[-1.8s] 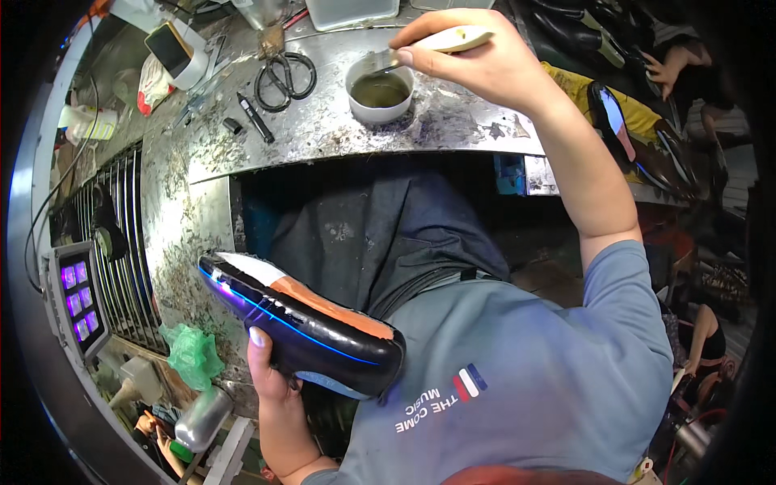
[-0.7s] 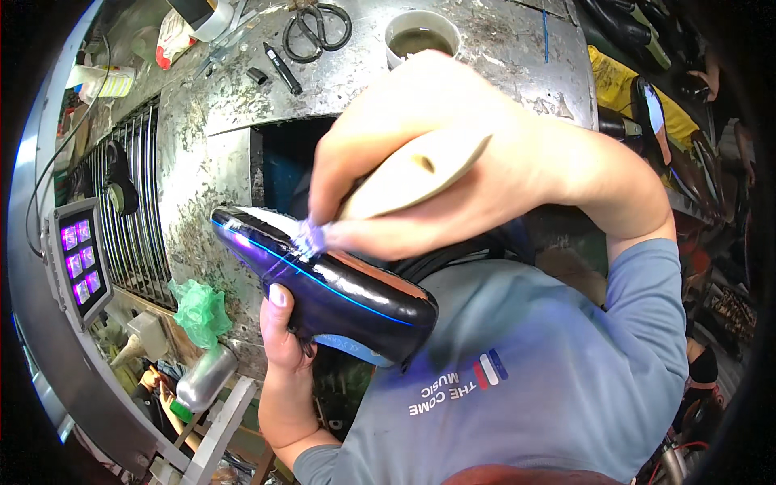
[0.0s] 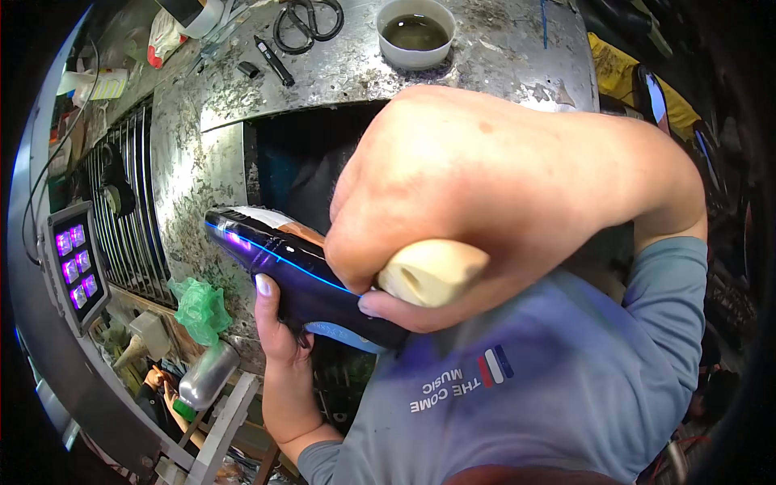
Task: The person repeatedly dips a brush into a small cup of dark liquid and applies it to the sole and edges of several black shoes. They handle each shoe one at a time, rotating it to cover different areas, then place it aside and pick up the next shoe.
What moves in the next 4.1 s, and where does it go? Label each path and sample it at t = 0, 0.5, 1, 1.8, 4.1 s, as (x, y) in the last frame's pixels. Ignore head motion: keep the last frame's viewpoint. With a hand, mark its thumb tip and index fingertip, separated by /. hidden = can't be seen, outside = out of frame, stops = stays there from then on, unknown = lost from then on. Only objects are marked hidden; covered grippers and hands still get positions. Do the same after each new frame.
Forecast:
cream-handled paintbrush: (418, 276) (520, 338) (515, 347) (334, 251) (484, 74)
black leather shoe: (309, 279) (306, 279) (281, 310) (297, 344) (132, 171)
left hand: (259, 281)/(284, 249) (260, 264)/(292, 225) (328, 241)/(359, 208) (365, 260)/(422, 219) (130, 172)/(114, 183)
right hand: (387, 289)/(401, 264) (426, 329)/(441, 289) (399, 337)/(397, 303) (316, 269)/(309, 248) (487, 87)/(480, 68)

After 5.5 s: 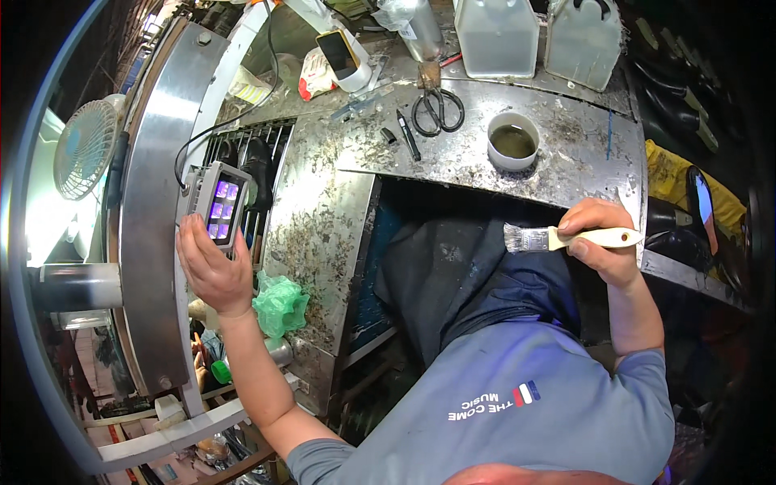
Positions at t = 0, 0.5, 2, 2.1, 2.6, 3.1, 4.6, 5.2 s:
cream-handled paintbrush: (570, 239) (566, 241) (576, 243) (600, 234) (688, 238) (741, 250) (526, 128) (538, 141)
black leather shoe: hidden hidden hidden (704, 245) (687, 246) (717, 247) (390, 317) (396, 311)
left hand: (231, 228)/(196, 213) (234, 229)/(193, 214) (191, 251)/(236, 226) (213, 260)/(247, 231) (437, 276)/(439, 259) (448, 286)/(447, 268) (406, 360)/(393, 309) (386, 313)/(360, 295)
right hand: (572, 251)/(565, 232) (568, 253)/(562, 235) (576, 257)/(570, 232) (591, 253)/(590, 220) (659, 244)/(689, 229) (729, 237)/(745, 236) (517, 136)/(520, 124) (532, 139)/(534, 129)

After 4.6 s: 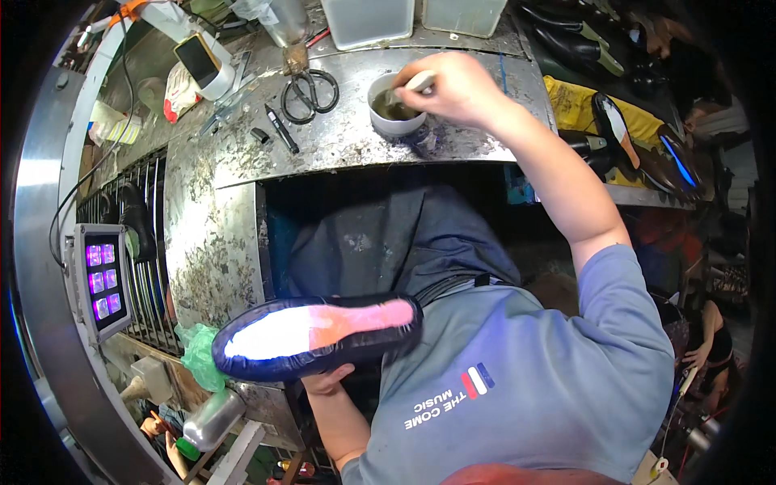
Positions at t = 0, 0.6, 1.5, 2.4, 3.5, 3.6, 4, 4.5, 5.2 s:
cream-handled paintbrush: (412, 86) (429, 96) (349, 226) (430, 274) (414, 293) (409, 291) (381, 279) (389, 275) (429, 78)
black leather shoe: (318, 335) (317, 339) (320, 335) (315, 322) (291, 310) (291, 311) (301, 313) (307, 314) (324, 310)
left hand: (354, 371)/(319, 323) (311, 337)/(273, 329) (302, 354)/(301, 344) (300, 330)/(259, 303) (354, 348)/(312, 315) (357, 351)/(316, 317) (346, 357)/(328, 311) (311, 345)/(320, 304) (289, 330)/(306, 297)
right hand: (403, 96)/(404, 84) (421, 94)/(422, 83) (329, 271)/(318, 255) (388, 310)/(385, 303) (346, 285)/(332, 275) (341, 284)/(327, 274) (335, 287)/(318, 278) (353, 293)/(345, 284) (417, 86)/(416, 76)

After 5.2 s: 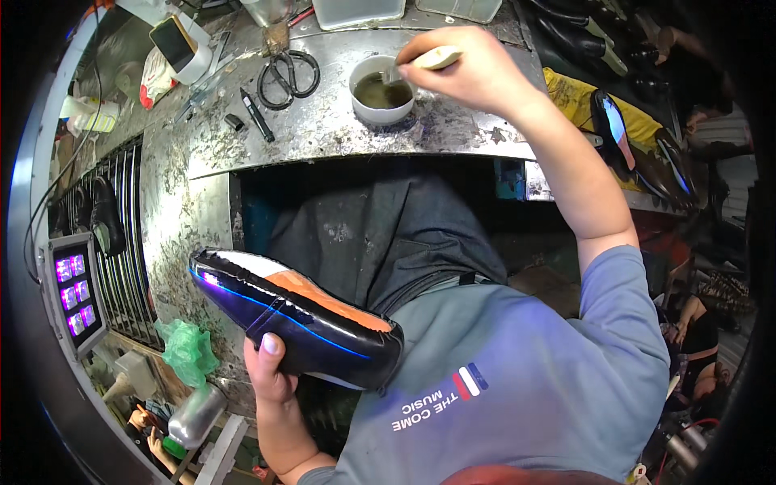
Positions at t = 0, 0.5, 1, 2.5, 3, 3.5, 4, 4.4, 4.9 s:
cream-handled paintbrush: (420, 63) (413, 84) (367, 250) (482, 394) (511, 399) (432, 377) (378, 277) (382, 214) (391, 161)
black leather shoe: (297, 320) (296, 318) (292, 320) (266, 296) (268, 342) (270, 383) (300, 357) (305, 326) (217, 298)
left hand: (262, 337)/(280, 298) (265, 333)/(273, 289) (278, 340)/(288, 294) (255, 309)/(287, 271) (294, 297)/(327, 268) (328, 300)/(364, 287) (350, 307)/(379, 299) (332, 328)/(364, 299) (204, 306)/(216, 289)
right hand: (405, 71)/(404, 60) (396, 92)/(399, 81) (333, 284)/(321, 267) (369, 321)/(371, 302) (367, 331)/(360, 315) (352, 331)/(336, 313) (336, 309)/(316, 291) (344, 268)/(318, 250) (398, 188)/(370, 160)

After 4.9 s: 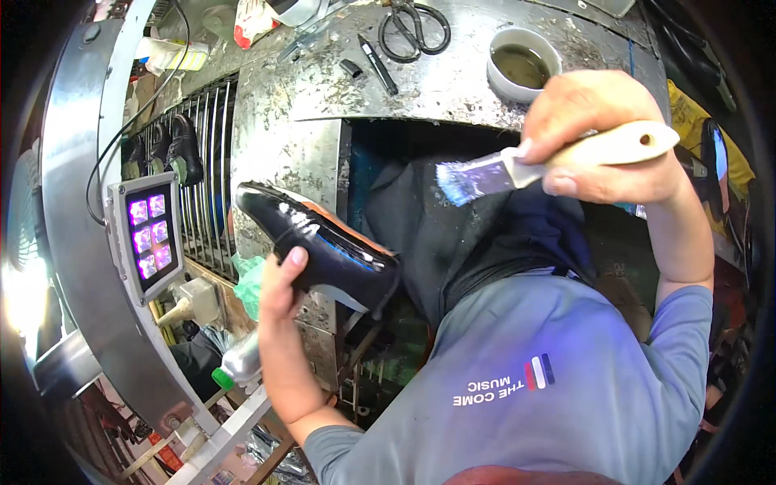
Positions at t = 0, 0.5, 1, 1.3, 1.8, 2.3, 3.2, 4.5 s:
cream-handled paintbrush: (558, 160) (584, 123) (581, 108) (675, 148) (725, 151) hidden (600, 60) (570, 63)
black leather shoe: (318, 247) (213, 169) (200, 129) (201, 149) stops
black leather shoe: (715, 158) (715, 158) (715, 158) (715, 158) (716, 162) hidden (406, 270) (422, 311)
left hand: (299, 252)/(312, 234) (206, 163)/(182, 175) (197, 138)/(177, 146) (245, 158)/(229, 150) (323, 224)/(306, 206) (400, 226)/(386, 199) (412, 321)/(397, 245) (400, 302)/(372, 297)
right hand: (557, 190)/(537, 153) (599, 152)/(581, 112) (576, 129)/(563, 100) (655, 136)/(651, 111) (703, 154)/(726, 142) unknown

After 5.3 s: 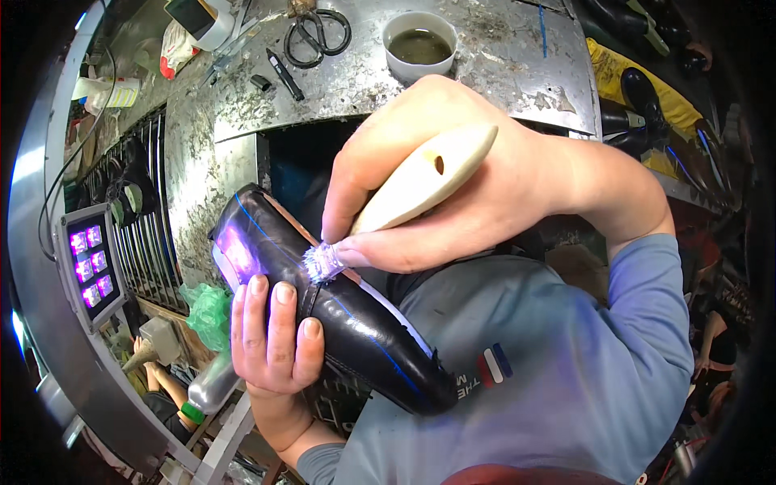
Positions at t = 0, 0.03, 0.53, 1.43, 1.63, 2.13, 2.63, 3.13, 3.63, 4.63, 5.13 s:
cream-handled paintbrush: (398, 200) (397, 198) (454, 246) (494, 308) (485, 296) (418, 238) (401, 252) (421, 275) (466, 16) (451, 41) (385, 233)
black leather shoe: (330, 301) (330, 302) (326, 293) (303, 281) (297, 274) (311, 276) (319, 288) (322, 291) (333, 293) stops
left hand: (303, 323)/(304, 317) (305, 322)/(305, 316) (292, 292)/(289, 283) (337, 297)/(278, 256) (360, 308)/(305, 267) (353, 323)/(320, 262) (314, 307)/(322, 257) (292, 298)/(314, 260) (276, 297)/(303, 261) (276, 301)/(302, 263) (296, 306)/(316, 259)
right hand: (357, 249)/(356, 233) (359, 251)/(359, 236) (407, 290)/(406, 278) (420, 295)/(412, 288) (407, 270)/(398, 261) (346, 248)/(333, 242) (356, 271)/(342, 265) (383, 295)/(376, 288) (447, 25)/(442, 12) (433, 66)/(424, 47) (346, 270)/(344, 246)

